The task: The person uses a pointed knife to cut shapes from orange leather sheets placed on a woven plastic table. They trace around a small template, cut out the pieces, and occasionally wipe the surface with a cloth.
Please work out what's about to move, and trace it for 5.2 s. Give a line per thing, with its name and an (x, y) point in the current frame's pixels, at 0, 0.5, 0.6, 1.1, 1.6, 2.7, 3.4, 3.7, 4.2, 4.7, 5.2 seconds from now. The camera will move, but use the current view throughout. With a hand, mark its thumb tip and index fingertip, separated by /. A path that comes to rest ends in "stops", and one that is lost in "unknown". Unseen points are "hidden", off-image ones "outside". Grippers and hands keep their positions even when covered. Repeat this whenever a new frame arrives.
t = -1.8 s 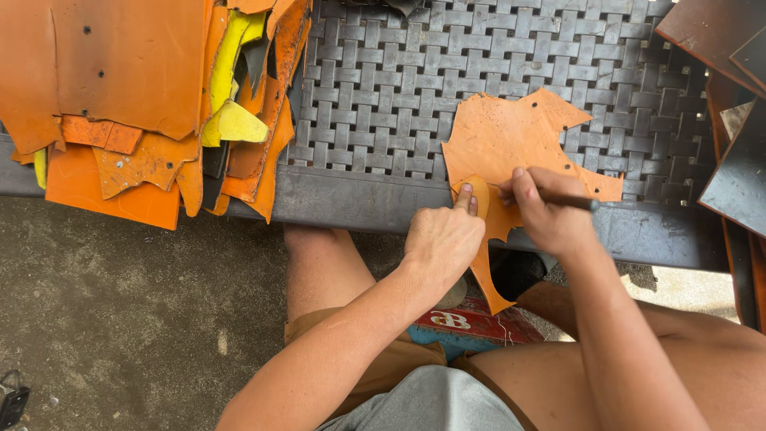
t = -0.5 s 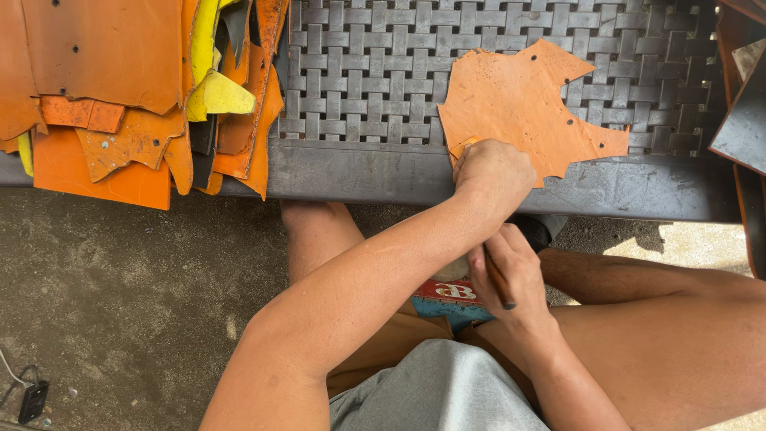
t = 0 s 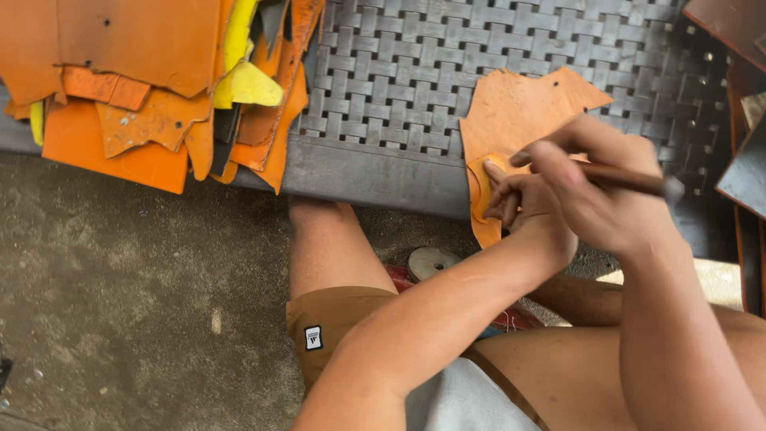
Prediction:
small curved orange template: (483, 182) (483, 204) (483, 204) (484, 205) (485, 204) (483, 186) (483, 188) (476, 180) (487, 206) (457, 183) (463, 175)
pointed knife with brown handle: (604, 175) (489, 149) (488, 152) (490, 150) (471, 166) (509, 106) (570, 93) (701, 152) (588, 168) (582, 161) (574, 159)
left hand: (503, 224)/(501, 208) (510, 219)/(505, 207) (510, 218)/(505, 206) (511, 214)/(503, 205) (514, 205)/(503, 199) (499, 194)/(490, 180) (495, 201)/(484, 190) (489, 211)/(485, 178) (497, 252)/(484, 212) (431, 216)/(430, 176) (425, 170)/(438, 159)
right hand: (538, 146)/(536, 152) (451, 170)/(477, 187) (451, 174)/(477, 190) (453, 172)/(481, 189) (426, 173)/(453, 162) (474, 109)/(487, 133) (556, 95)/(572, 109) (702, 142)/(684, 162) (548, 202)/(580, 163) (542, 194)/(573, 157) (534, 191)/(565, 157)

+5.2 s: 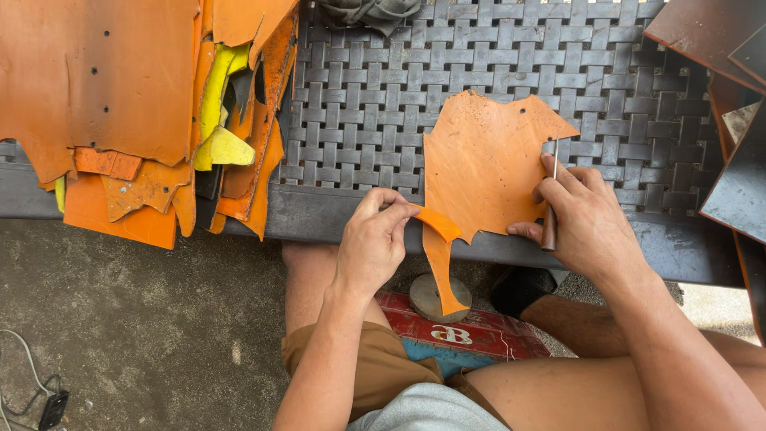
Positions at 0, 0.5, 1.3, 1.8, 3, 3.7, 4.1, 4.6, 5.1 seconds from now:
irregular orange leather sheet: (488, 165) (479, 165) (486, 165) (486, 156) (473, 152) (478, 153) (477, 154) (480, 162) (471, 163)
small curved orange template: (439, 223) (413, 218) (399, 206) (406, 204) (472, 200) (475, 203) (473, 203) (466, 212) (465, 212)
pointed knife with brown handle: (552, 201) (561, 202) (574, 195) (577, 191) (513, 210) (531, 205) (527, 207) (498, 231) (531, 210)
left hand: (403, 219)/(414, 209) (394, 221)/(391, 218) (384, 208)/(386, 203) (394, 207)/(395, 195) (469, 227)/(459, 191) (474, 231)/(457, 194) (470, 227)/(458, 193) (438, 228)/(434, 181) (460, 224)/(449, 192)
right hand: (514, 234)/(543, 199) (515, 237)/(550, 207) (530, 237)/(561, 195) (526, 237)/(563, 198) (486, 240)/(488, 214) (511, 214)/(506, 200) (504, 220)/(502, 202) (476, 254)/(483, 218) (501, 217)/(517, 204)

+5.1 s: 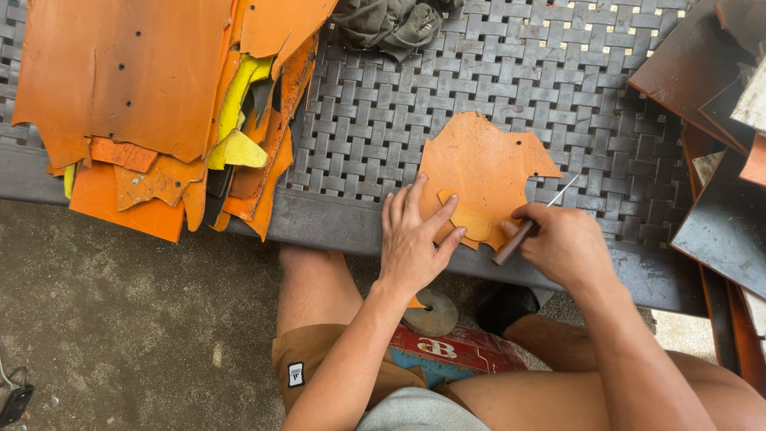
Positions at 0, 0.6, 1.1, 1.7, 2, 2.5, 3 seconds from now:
irregular orange leather sheet: (478, 174) (476, 172) (488, 188) (488, 180) stops
small curved orange template: (469, 219) (470, 213) (459, 209) stops
pointed knife with brown handle: (531, 221) (537, 216) (536, 221) (488, 243) (488, 240) (486, 242) (487, 234)
left hand: (464, 231)/(454, 200) (463, 230)/(447, 183) (447, 236)/(456, 196) (453, 244)/(452, 206) (455, 244)/(452, 208) (452, 244)/(452, 208) (437, 233)/(443, 208)
right hand: (503, 227)/(518, 215) (509, 225)/(520, 220) (506, 238)/(516, 206) (480, 254)/(466, 226) (489, 253)/(466, 224) (473, 248)/(469, 228) (462, 241)/(472, 227)

